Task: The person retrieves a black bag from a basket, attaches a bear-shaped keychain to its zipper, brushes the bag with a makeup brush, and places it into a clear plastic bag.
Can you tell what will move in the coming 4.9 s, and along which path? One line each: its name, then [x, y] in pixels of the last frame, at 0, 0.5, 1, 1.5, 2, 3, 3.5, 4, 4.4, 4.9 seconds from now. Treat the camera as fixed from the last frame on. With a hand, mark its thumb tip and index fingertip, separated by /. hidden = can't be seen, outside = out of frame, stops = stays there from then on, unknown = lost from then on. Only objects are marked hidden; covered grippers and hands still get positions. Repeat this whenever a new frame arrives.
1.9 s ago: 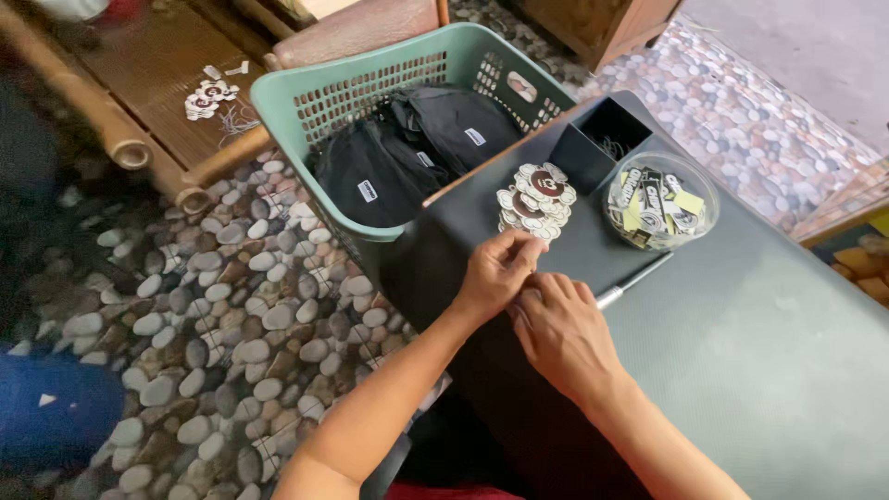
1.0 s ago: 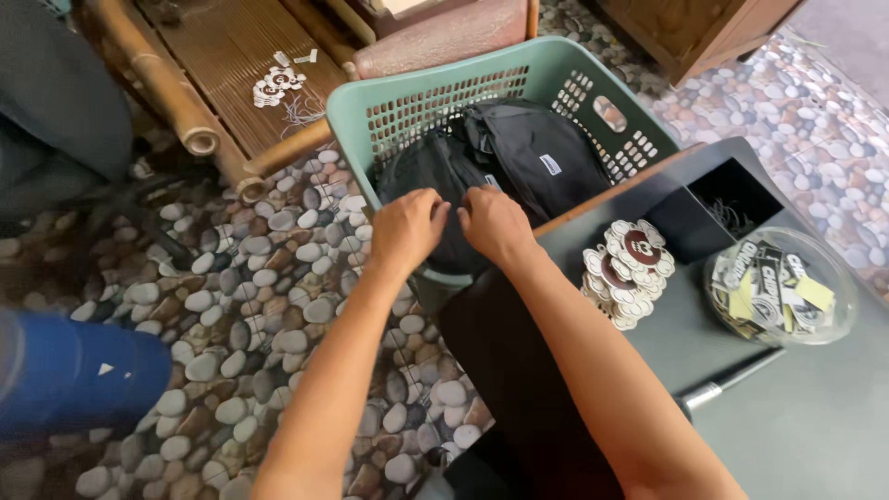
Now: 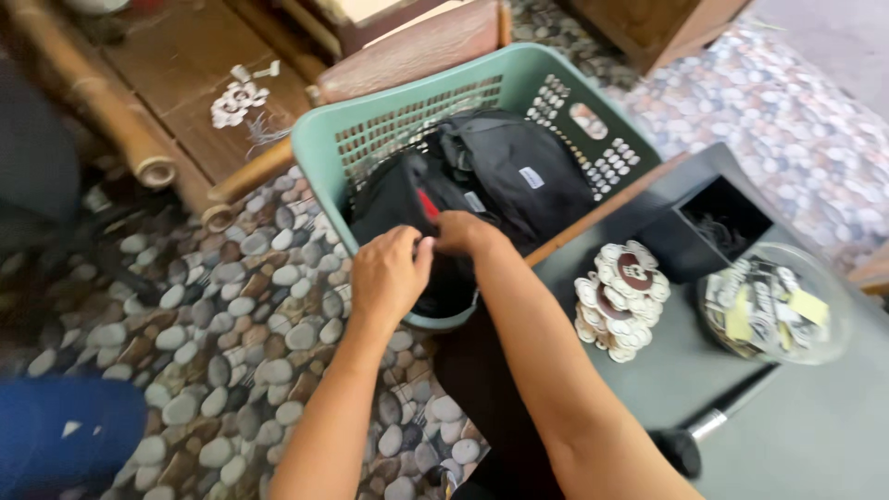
black zippered bag with white label: [410, 215] [436, 216] [471, 233] [842, 425] outside outside outside outside stops
left hand: [429, 241]/[418, 242] [466, 264]/[408, 206] [430, 275]/[424, 228] [791, 470]/[851, 438] outside outside outside/[855, 478] outside/[868, 487] outside/[868, 488] outside/[856, 493]
right hand: [424, 240]/[429, 233] [439, 177]/[446, 154] [609, 159]/[600, 128] outside outside outside outside outside outside outside

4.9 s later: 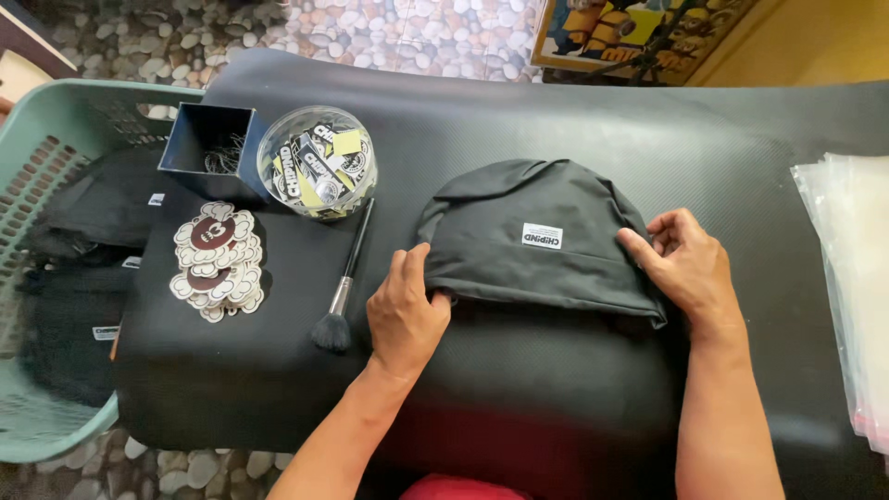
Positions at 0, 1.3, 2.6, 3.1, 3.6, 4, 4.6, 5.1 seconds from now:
thin gray tag string: hidden hidden hidden hidden hidden [154, 107] [317, 196] [462, 262]
left hand: [430, 290]/[425, 251] [419, 297]/[417, 286] [293, 273]/[296, 276] [277, 277]/[284, 280] [273, 269]/[286, 283] [284, 271]/[294, 279] [283, 267]/[295, 272] [442, 289]/[450, 281]
right hand: [625, 237]/[650, 239] [646, 232]/[661, 243] [220, 141]/[224, 134] [253, 123]/[256, 137] [199, 113]/[207, 119] [159, 86]/[161, 84] [302, 162]/[302, 150] [485, 253]/[480, 246]

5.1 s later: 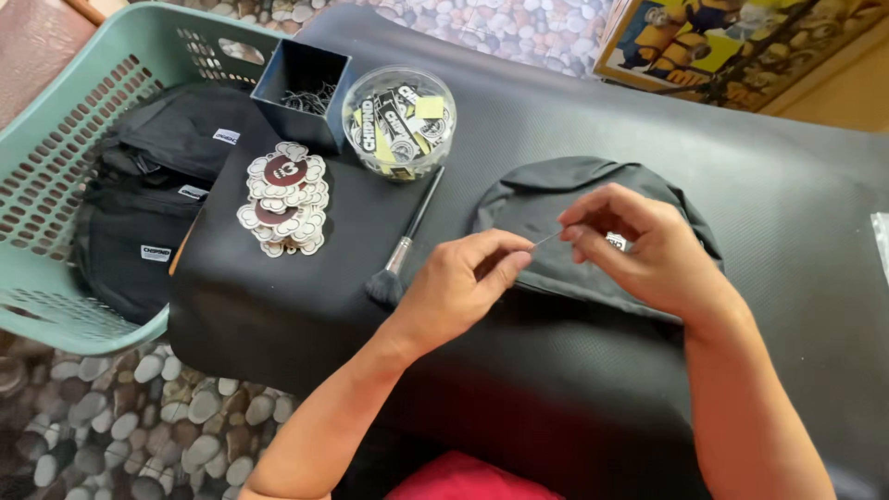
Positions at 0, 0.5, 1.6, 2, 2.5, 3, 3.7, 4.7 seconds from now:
brown and white bear-shaped tag: [285, 169] [285, 169] [290, 170] [294, 166] [275, 158] [536, 199] [557, 172] [568, 170]
thin gray tag string: [549, 239] [539, 218] [489, 228] [501, 225] [512, 212] [591, 183] [610, 181] [603, 211]
left hand: [526, 261]/[531, 256] [521, 252]/[510, 259] [315, 185]/[298, 181] [321, 175]/[306, 176] [254, 151]/[260, 151] [519, 157]/[524, 168] [551, 187]/[557, 191] [553, 188]/[564, 202]
right hand: [572, 234]/[569, 226] [521, 267]/[519, 244] [511, 242]/[500, 235] [521, 240]/[510, 233] [529, 221]/[524, 207] [611, 194]/[603, 180] [626, 194]/[627, 189] [607, 201]/[607, 209]

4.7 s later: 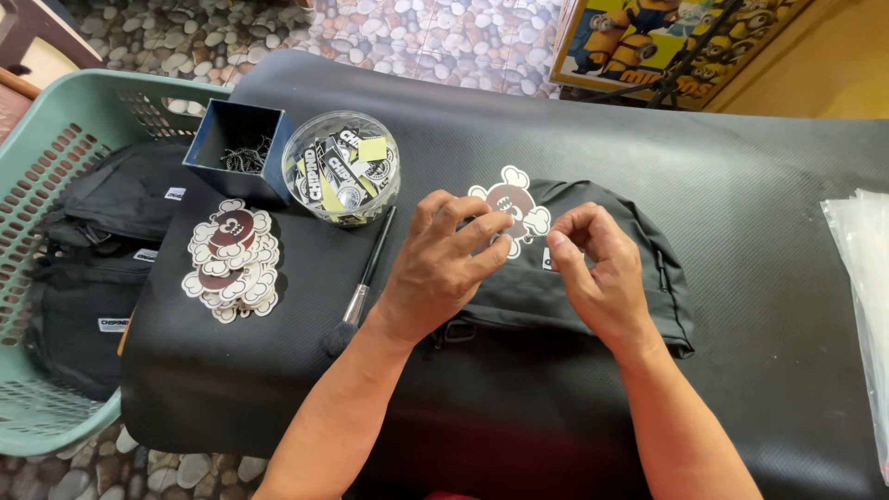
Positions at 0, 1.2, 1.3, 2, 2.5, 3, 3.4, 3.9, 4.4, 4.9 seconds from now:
brown and white bear-shaped tag: [510, 207] [506, 211] [505, 212] [506, 192] [493, 194] [499, 197] [506, 202] [516, 206] [538, 208] [542, 209]
thin gray tag string: [551, 242] [559, 252] [555, 248] [544, 217] [524, 231] [514, 238] [522, 245] [533, 248] hidden hidden
left hand: [494, 229]/[506, 243] [487, 233]/[504, 244] [491, 235]/[508, 239] [500, 217]/[496, 230] [493, 214]/[488, 230] [499, 218]/[494, 233] [500, 223]/[495, 234] [507, 228]/[504, 237] [492, 231]/[519, 234] [505, 237]/[523, 227]
right hand: [554, 232]/[556, 239] [588, 213]/[572, 205] [570, 213]/[553, 200] [549, 218]/[546, 210] [524, 234]/[525, 228] [514, 236]/[517, 233] [514, 240]/[513, 240] [516, 240]/[520, 242] [524, 240]/[529, 242] [515, 239]/[521, 242]

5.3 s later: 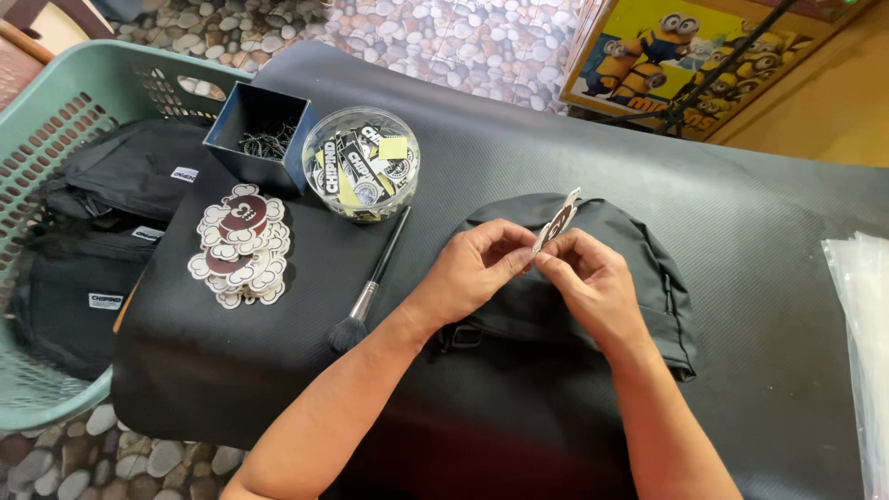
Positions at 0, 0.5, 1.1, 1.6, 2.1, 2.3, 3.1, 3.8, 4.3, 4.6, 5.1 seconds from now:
brown and white bear-shaped tag: [557, 222] [552, 229] [527, 234] [525, 251] [520, 261] [519, 259] [510, 264] stops
thin gray tag string: hidden hidden [565, 247] [518, 274] [499, 289] [494, 292] [584, 304] stops
left hand: [530, 252]/[535, 242] [533, 257]/[536, 254] [527, 267]/[522, 270] [495, 287]/[480, 285] [465, 302]/[454, 305] [462, 303]/[452, 307] [447, 323]/[432, 296] [449, 335]/[439, 331] [447, 344]/[441, 336] [443, 352]/[439, 345] [435, 336]/[432, 341]
right hand: [532, 255]/[535, 256] [532, 264]/[535, 266] [538, 251]/[546, 234] [526, 278]/[538, 260] [521, 291]/[543, 278] [523, 294]/[545, 282] [476, 324]/[475, 315] [476, 308]/[477, 298] [475, 311]/[475, 302] stops

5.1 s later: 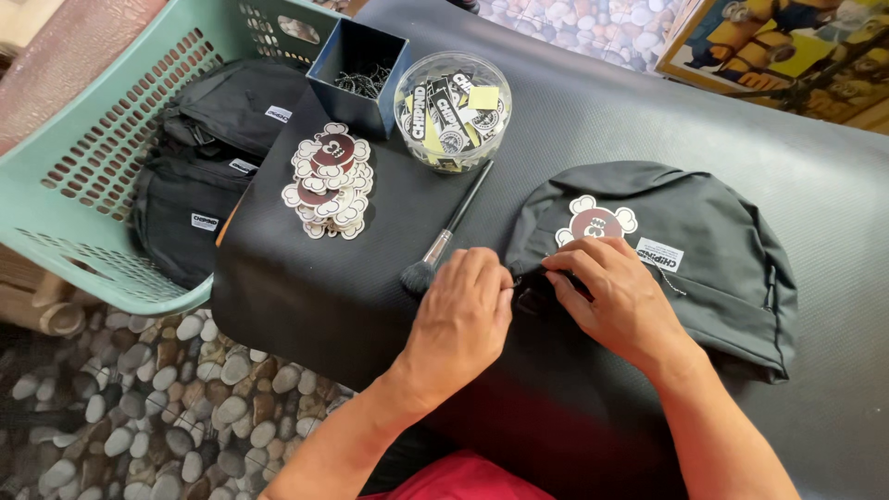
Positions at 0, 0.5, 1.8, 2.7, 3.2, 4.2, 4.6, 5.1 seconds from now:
thin gray tag string: [667, 281] [665, 279] [656, 264] stops
left hand: [508, 289]/[503, 293] [515, 263]/[516, 266] [517, 264]/[514, 264] [510, 275]/[522, 264] [530, 274]/[529, 269] [526, 261]/[532, 262] [524, 265]/[518, 271] [522, 263]/[525, 263]
right hand: [548, 279]/[550, 267] [546, 280]/[549, 262] [522, 277]/[535, 264] [531, 270]/[536, 259] [534, 269]/[539, 260] [536, 264]/[544, 252] [534, 266]/[542, 254] [552, 250]/[548, 243]

